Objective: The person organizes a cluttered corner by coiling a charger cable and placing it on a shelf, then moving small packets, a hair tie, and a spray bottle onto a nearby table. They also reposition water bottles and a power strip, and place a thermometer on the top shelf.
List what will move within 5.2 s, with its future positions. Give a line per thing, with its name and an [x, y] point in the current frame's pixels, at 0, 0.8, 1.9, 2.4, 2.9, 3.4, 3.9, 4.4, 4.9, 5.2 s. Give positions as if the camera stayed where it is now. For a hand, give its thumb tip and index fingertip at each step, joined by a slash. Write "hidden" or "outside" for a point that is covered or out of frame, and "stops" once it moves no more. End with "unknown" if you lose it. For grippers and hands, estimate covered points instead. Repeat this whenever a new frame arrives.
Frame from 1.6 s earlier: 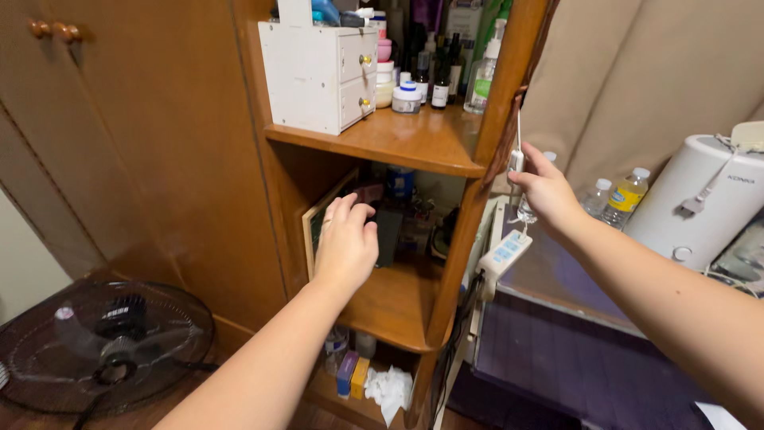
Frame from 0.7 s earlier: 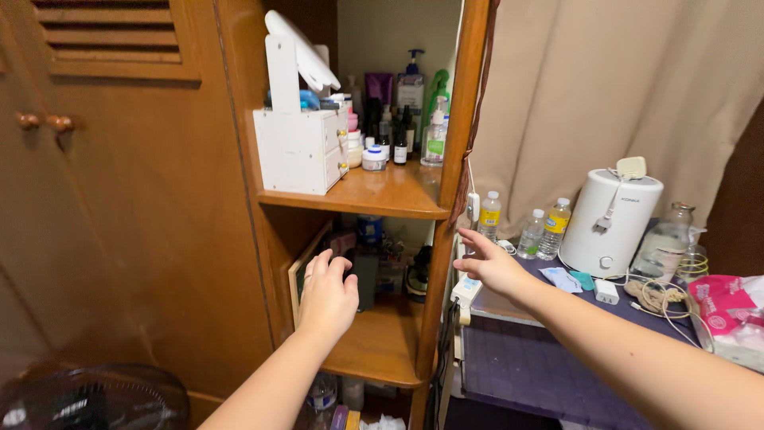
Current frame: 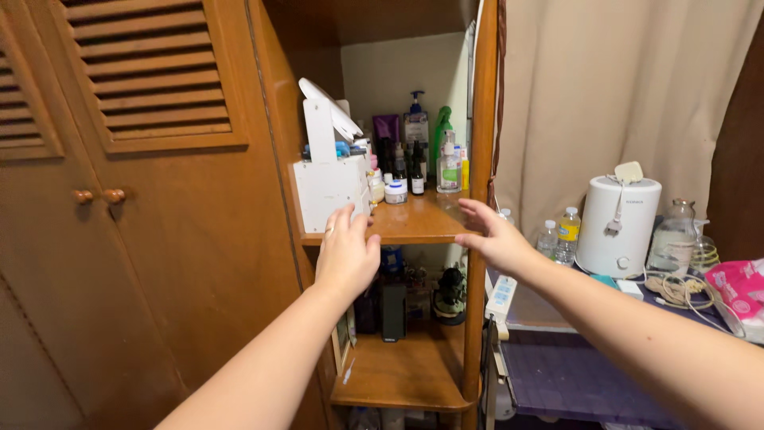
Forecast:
left hand: [375, 237]/[368, 222] [392, 251]/[377, 205] [350, 329]/[339, 244] [342, 319]/[332, 236] [349, 313]/[329, 229] unknown
right hand: [458, 239]/[459, 202] [459, 264]/[455, 218] [455, 323]/[462, 256] [448, 321]/[451, 249] [429, 320]/[431, 240] [425, 315]/[431, 235] [422, 308]/[429, 230] [446, 318]/[449, 248] [552, 317]/[555, 258] [585, 315]/[590, 262]

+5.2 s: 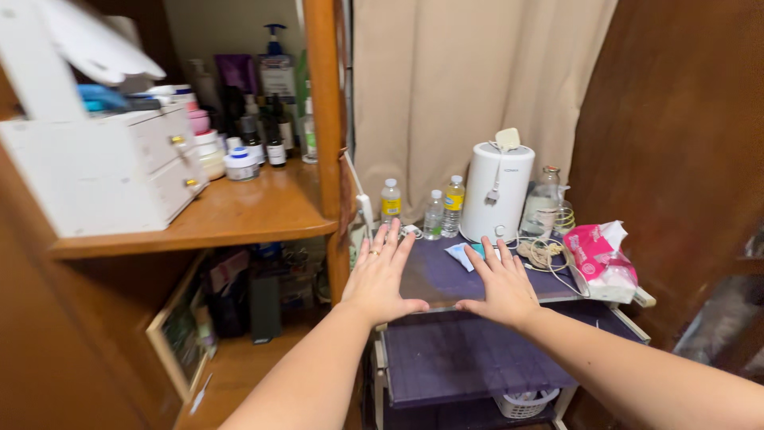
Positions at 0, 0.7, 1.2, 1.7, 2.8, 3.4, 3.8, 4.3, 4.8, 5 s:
large white charger with cream cable: [501, 258] [501, 258] [501, 258] [484, 254] [565, 136] [528, 174] [566, 182] [548, 168] [559, 166] [543, 168]
left hand: [425, 311]/[409, 231] [455, 261]/[449, 216] [471, 259]/[463, 235] [471, 262]/[464, 245] [522, 166]/[524, 171] [492, 188]/[497, 190] [446, 221]/[454, 218] [478, 209]/[490, 193] [429, 178]/[436, 168] [453, 125]/[465, 121]
right hand: [461, 309]/[466, 245] [513, 281]/[518, 261] [510, 268]/[509, 263] [478, 269]/[479, 258] [577, 121]/[557, 114] [517, 183]/[520, 185] [551, 147]/[550, 161] [536, 133]/[532, 143] [540, 137]/[535, 146] [525, 141]/[520, 153]

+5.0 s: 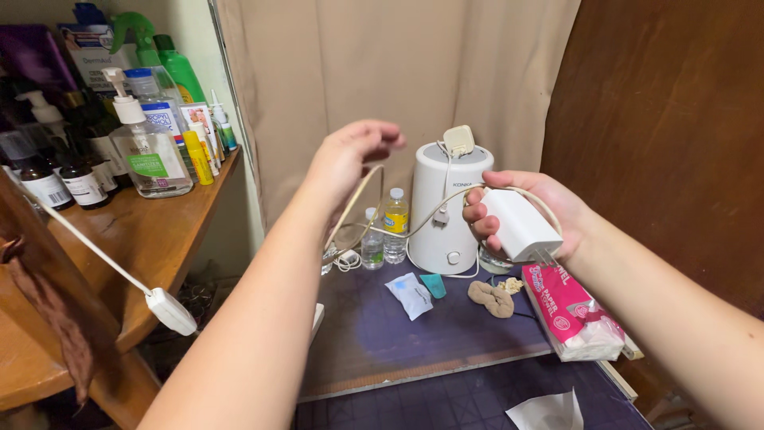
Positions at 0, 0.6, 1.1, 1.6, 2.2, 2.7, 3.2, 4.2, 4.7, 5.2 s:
large white charger with cream cable: [519, 225] [499, 185] [477, 204] [488, 199] [452, 291] [389, 263] [413, 235] [401, 254] [428, 250] [408, 247]
left hand: [375, 145]/[395, 137] [446, 189]/[456, 214] [479, 229]/[467, 224] [448, 228]/[447, 248] [423, 237]/[416, 253] [358, 215]/[355, 231] [365, 245]/[371, 249] [389, 227]/[381, 238] [384, 234]/[384, 240] [371, 235]/[382, 238]
right hand: [491, 175]/[481, 197] [506, 143]/[482, 146] [459, 195]/[458, 211] [512, 151]/[488, 160] [422, 254]/[416, 274] [376, 263]/[365, 249] [416, 208]/[395, 217] [397, 225]/[376, 243] [418, 235]/[392, 250] [400, 232]/[384, 243]

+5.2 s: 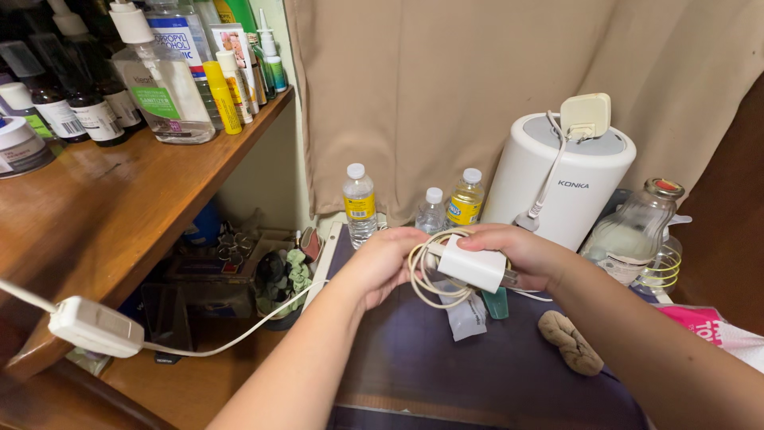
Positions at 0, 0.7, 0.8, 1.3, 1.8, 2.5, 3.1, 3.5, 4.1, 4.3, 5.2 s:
large white charger with cream cable: [472, 264] [452, 267] [444, 271] [417, 271] [395, 261] [366, 252] [379, 259] [380, 292] [323, 368] [291, 403] outside
small white charger with coiled white cable: [395, 234] [395, 234] [395, 234] [395, 234] [395, 234] [384, 226] [389, 232] [395, 257] [356, 300] [324, 349] outside
left hand: [425, 235]/[438, 242] [415, 267]/[412, 253] [409, 267]/[405, 259] [374, 266]/[374, 266] [389, 249]/[389, 254] [356, 245]/[361, 250] [369, 254]/[367, 260] [372, 287]/[368, 290] [312, 363]/[309, 359] [279, 402]/[281, 398] outside
right hand: [464, 241]/[441, 246] [448, 251]/[429, 258] [442, 251]/[423, 258] [418, 264]/[403, 253] [393, 247]/[378, 243] [376, 246]/[388, 215] [384, 260]/[388, 236] [394, 282]/[398, 256] [356, 320]/[351, 302] [328, 373]/[314, 331] outside

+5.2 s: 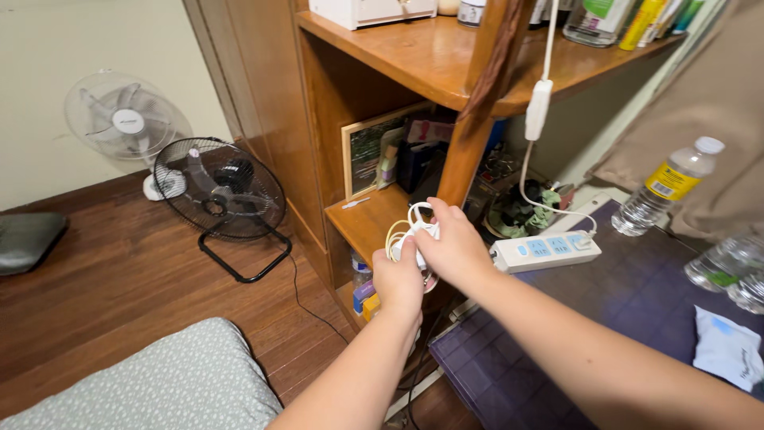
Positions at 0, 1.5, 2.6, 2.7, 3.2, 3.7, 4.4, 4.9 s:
large white charger with cream cable: [408, 247] [380, 201] [403, 195] [404, 193] [388, 188] stops
small white charger with coiled white cable: [424, 227] [374, 187] [393, 200] [395, 196] [381, 195] [383, 184] stops
left hand: [408, 237]/[405, 248] [369, 187]/[372, 195] [383, 191]/[377, 192] [380, 195]/[378, 192] [372, 177]/[380, 187] [324, 160]/[362, 176] [394, 222]/[447, 234] [539, 246]/[584, 275]
right hand: [418, 230]/[431, 199] [379, 188]/[372, 188] [398, 195]/[400, 197] [394, 200]/[403, 201] [414, 190]/[399, 197] [407, 179]/[379, 186] [554, 247]/[477, 242] [698, 304]/[611, 283]

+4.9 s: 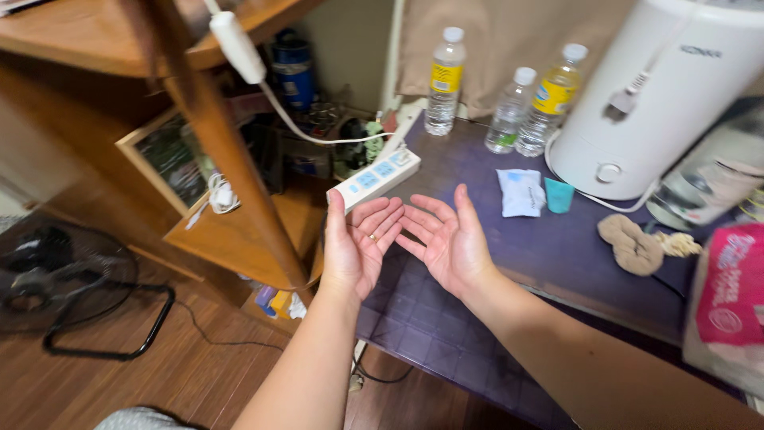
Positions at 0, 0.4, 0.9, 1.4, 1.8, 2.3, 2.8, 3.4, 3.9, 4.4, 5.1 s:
light blue packet: [521, 192] [521, 192] [521, 193] [503, 182] [503, 196] [500, 205] [485, 200] [506, 171] [506, 171] [505, 174] [489, 158]
small teal tube: [559, 195] [559, 195] [559, 195] [559, 195] [559, 195] [559, 195] [559, 195] [559, 195] [559, 195] [557, 194] [521, 174]
beige scrunchie: [630, 244] [630, 244] [630, 244] [630, 244] [630, 244] [620, 237] [588, 207] [585, 208] [591, 241] [605, 216] [605, 216]
cream flower hair tie with green strip: [677, 244] [677, 244] [677, 244] [677, 244] [677, 244] [672, 249] [561, 225] [535, 206] [492, 189] [484, 203] [451, 187]
left hand: [329, 194]/[386, 201] [420, 170]/[457, 191] [460, 170]/[476, 192] [463, 196]/[464, 210] [511, 192]/[487, 209] [507, 220]/[473, 197] [498, 220]/[475, 185] [545, 210]/[547, 204] [503, 170]/[484, 177] [491, 212]/[480, 194] [474, 192]/[455, 185]
right hand: [466, 187]/[413, 198] [492, 206]/[491, 203] [522, 208]/[558, 205] [522, 201]/[521, 194] [513, 232]/[513, 223] [613, 260]/[629, 246] [600, 222]/[596, 214] [604, 221]/[590, 213] [605, 234]/[600, 241] [553, 211]/[559, 198] [518, 194]/[532, 180]

